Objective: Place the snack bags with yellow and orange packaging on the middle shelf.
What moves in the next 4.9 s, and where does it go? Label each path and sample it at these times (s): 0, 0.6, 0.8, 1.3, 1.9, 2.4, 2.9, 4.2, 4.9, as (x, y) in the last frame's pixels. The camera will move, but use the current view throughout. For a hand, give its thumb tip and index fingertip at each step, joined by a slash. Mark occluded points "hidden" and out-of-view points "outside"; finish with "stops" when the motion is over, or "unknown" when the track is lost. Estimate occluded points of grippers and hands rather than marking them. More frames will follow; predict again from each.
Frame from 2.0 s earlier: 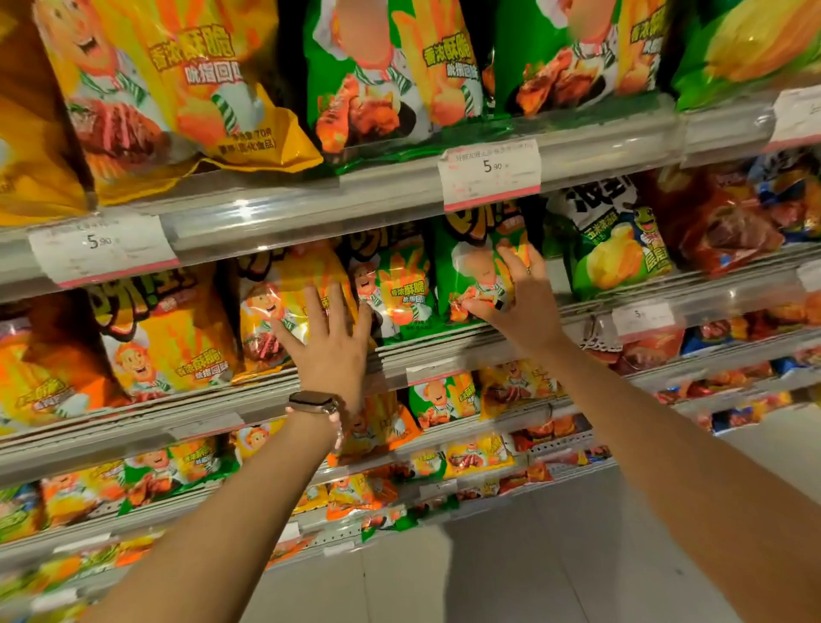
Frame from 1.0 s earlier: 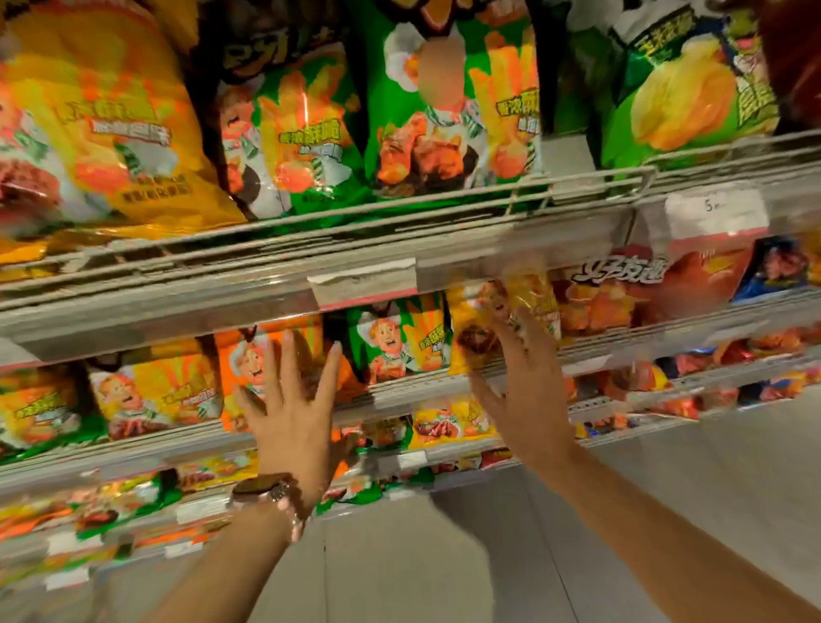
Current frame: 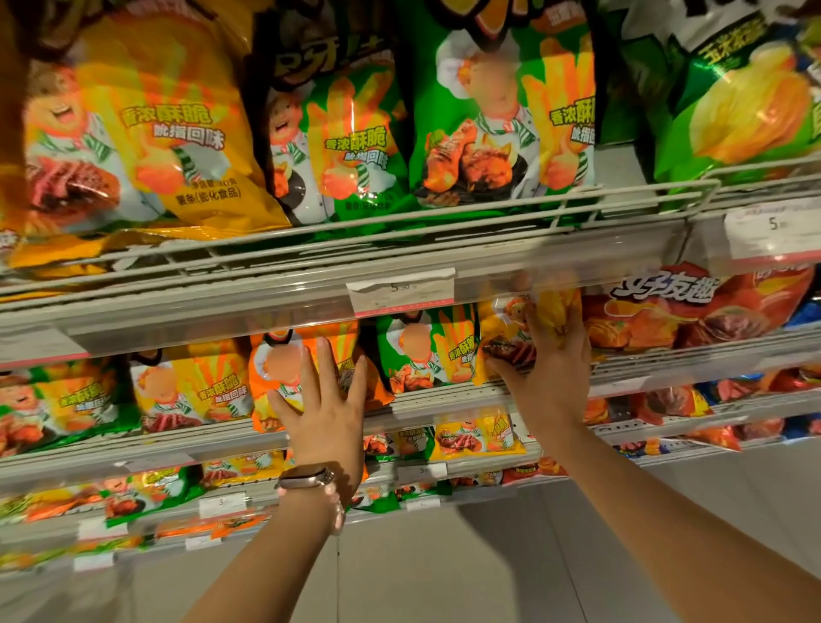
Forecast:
yellow potato stick bag: (526, 328) (512, 329) (477, 351) (350, 413) (151, 497) (86, 506) (78, 508) (307, 365) (314, 363)
orange potato stick bag: (312, 370) (312, 370) (312, 370) (312, 370) (312, 370) (314, 368) (318, 387) (389, 413) (220, 436)
left hand: (330, 424)/(355, 345) (362, 418)/(347, 348) (340, 395)/(312, 367) (380, 437)/(336, 392) (174, 538)/(173, 480) (102, 554)/(98, 497) (88, 567)/(95, 506) (289, 361)/(287, 364) (73, 418)/outside
right hand: (488, 355)/(526, 306) (490, 350)/(520, 307) (458, 374)/(492, 322) (354, 474)/(383, 398) (314, 399)/(365, 344) (299, 371)/(348, 334) (309, 379)/(346, 362) (389, 453)/(415, 412) (229, 493)/(266, 442)

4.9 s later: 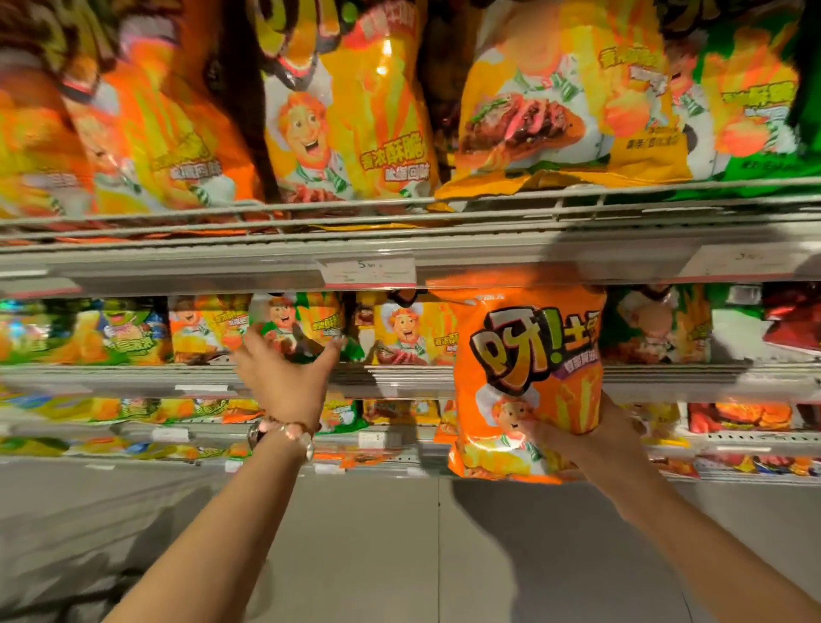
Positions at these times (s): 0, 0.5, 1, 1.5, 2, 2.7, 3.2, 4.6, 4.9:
orange potato stick bag: (526, 375) (452, 379) (415, 366) (329, 343) (303, 318) (327, 323) stops
green potato stick bag: (301, 324) (299, 324) (274, 334) (184, 373) (145, 391) (229, 379) (369, 396) outside (812, 316)
left hand: (339, 340)/(265, 324) (324, 326)/(264, 318) (294, 332)/(243, 323) (210, 413)/(165, 390) (168, 441)/(124, 416) (251, 432)/(200, 398) (375, 473)/(326, 412) (570, 378)/(597, 293) (558, 371)/(592, 295)
right hand: (524, 427)/(542, 388) (452, 418)/(475, 384) (413, 397)/(436, 370) (322, 349)/(351, 317) (283, 321)/(340, 291) (240, 369)/(307, 317) (363, 421)/(402, 374) outside outside

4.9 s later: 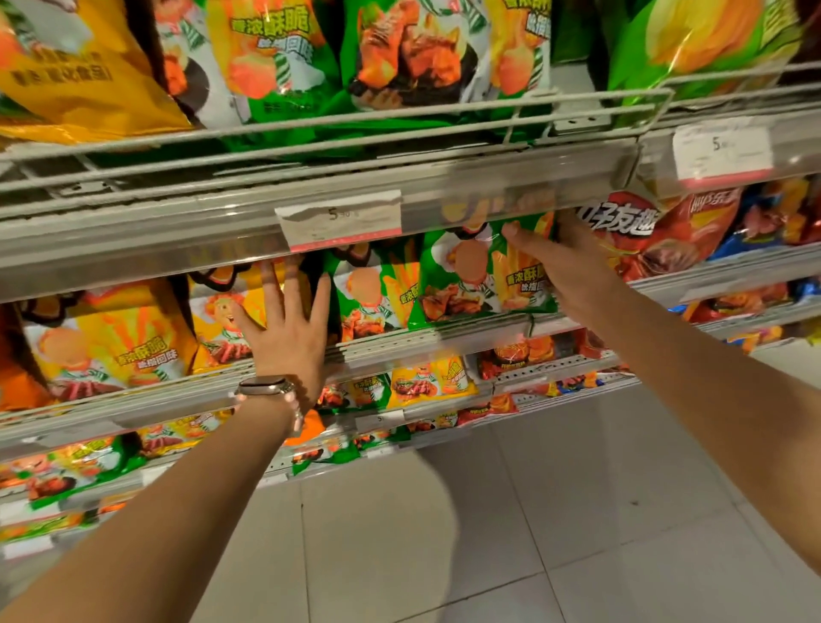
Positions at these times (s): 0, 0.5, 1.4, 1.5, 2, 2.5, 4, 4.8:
green potato stick bag: (488, 263) (480, 259) (490, 180) (491, 169) (485, 162) stops
yellow potato stick bag: (430, 379) (430, 379) (430, 379) (430, 379) (430, 379) (427, 365) (353, 404) (259, 399)
orange potato stick bag: (308, 426) (308, 426) (308, 426) (308, 426) (308, 426) (308, 426) (258, 407) (167, 475)
left hand: (304, 359)/(316, 272) (327, 362)/(320, 275) (336, 378)/(321, 334) (340, 370)/(324, 327) (340, 393)/(342, 362) (357, 407)/(369, 368) (276, 433)/(225, 405) (187, 525)/(109, 492)
right hand: (505, 232)/(513, 210) (497, 239)/(515, 210) (431, 290)/(507, 233) (432, 290)/(510, 235) (443, 355)/(474, 318) (417, 381)/(449, 344) (354, 425)/(364, 388) (245, 423)/(254, 389)

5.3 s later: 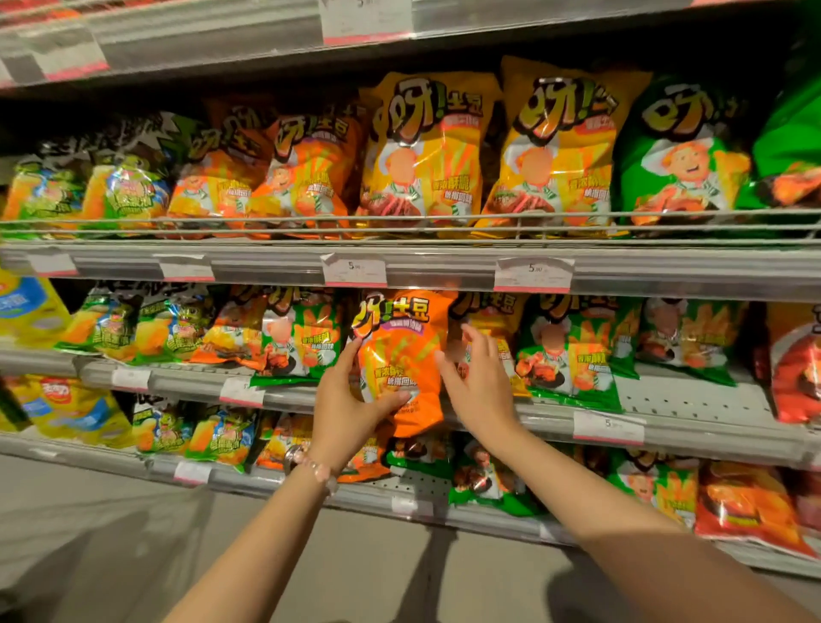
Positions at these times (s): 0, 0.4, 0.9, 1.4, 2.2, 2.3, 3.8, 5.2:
orange potato stick bag: (400, 360) (409, 366) (396, 361) (370, 359) (308, 333) (315, 333) (330, 335) (330, 335)
green potato stick bag: (298, 337) (298, 337) (317, 331) (281, 337) (226, 354) (234, 356) (618, 373) (685, 355)
left hand: (413, 394)/(362, 335) (409, 421)/(379, 339) (328, 356)/(275, 309) (283, 360)/(240, 308) (218, 397)/(178, 328) (225, 399)/(185, 330) (521, 419)/(509, 344) (513, 432)/(511, 348)
right hand: (436, 349)/(466, 321) (398, 378)/(443, 353) (398, 375)/(435, 347) (373, 365)/(409, 338) (299, 333)/(346, 322) (299, 335)/(351, 321) (617, 372)/(656, 338) (651, 387)/(676, 359)

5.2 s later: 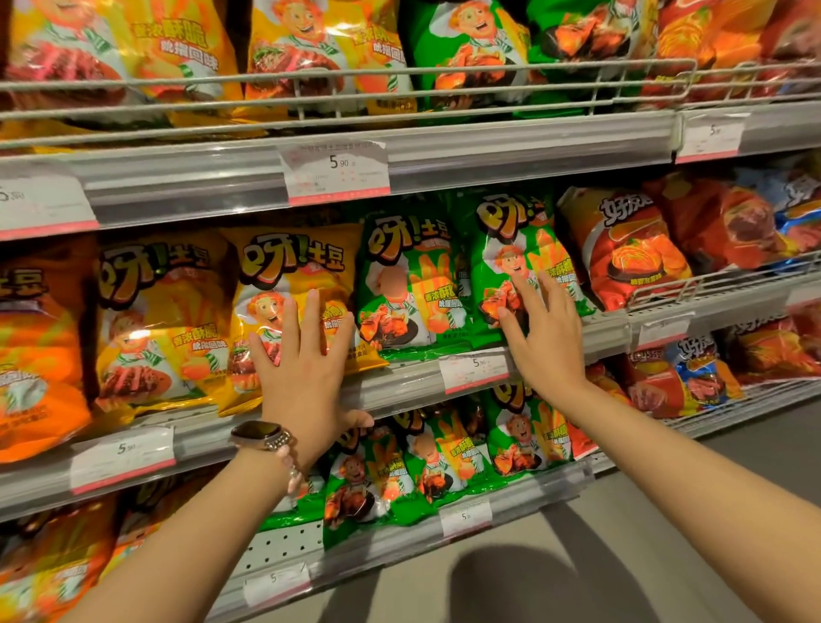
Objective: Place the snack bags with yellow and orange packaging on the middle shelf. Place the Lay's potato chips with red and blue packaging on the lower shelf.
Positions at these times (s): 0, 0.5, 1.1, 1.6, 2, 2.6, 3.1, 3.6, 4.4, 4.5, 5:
red Lay's chip bag: (718, 221) (718, 221) (718, 221) (718, 221) (718, 221) (718, 221) (718, 221) (718, 221) (695, 234) (703, 231) (730, 220)
left hand: (376, 414)/(346, 306) (377, 413)/(348, 307) (377, 416)/(347, 306) (485, 370)/(444, 266) (540, 341)/(533, 230) (505, 345)/(525, 239) (509, 343)/(519, 246) (593, 286)/(549, 234) (675, 272)/(633, 209) (673, 272)/(632, 209) (677, 269)/(640, 206)
right hand: (503, 306)/(517, 271) (501, 306)/(514, 273) (501, 308)/(513, 275) (544, 290)/(533, 261) (540, 294)/(548, 231) (546, 297)/(554, 235) (545, 305)/(553, 248) (692, 244)/(671, 216) (737, 210)/(715, 202) (761, 206)/(707, 223) (770, 202)/(755, 200)

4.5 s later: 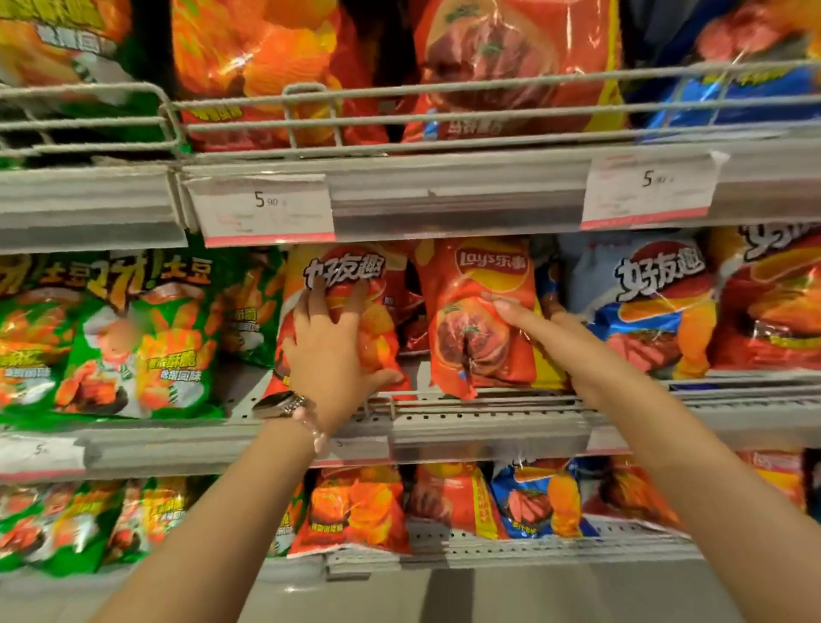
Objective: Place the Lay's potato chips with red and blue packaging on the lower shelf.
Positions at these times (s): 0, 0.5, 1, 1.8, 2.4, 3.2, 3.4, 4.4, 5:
red Lay's chip bag: (485, 315) (489, 313) (545, 328) (550, 350) (536, 342) (503, 343) (467, 345) (407, 385) (624, 391)
red-orange Haoyouqu chip bag: (767, 302) (767, 302) (767, 302) (767, 302) (797, 301) outside (810, 312) (491, 317) (553, 307)
left hand: (403, 370)/(356, 273) (408, 367)/(364, 271) (426, 345)/(397, 293) (626, 374)/(518, 330) (572, 355)/(515, 322) (535, 356)/(490, 321) (476, 352)/(458, 324) (407, 428)/(393, 383) (691, 458)/(593, 368)
right hand: (494, 307)/(504, 302) (490, 307)/(524, 290) (566, 336)/(571, 314) (783, 315)/(777, 268) (810, 289)/(777, 289) outside outside/(808, 290) (483, 319)/(503, 303) (682, 396)/(697, 289)

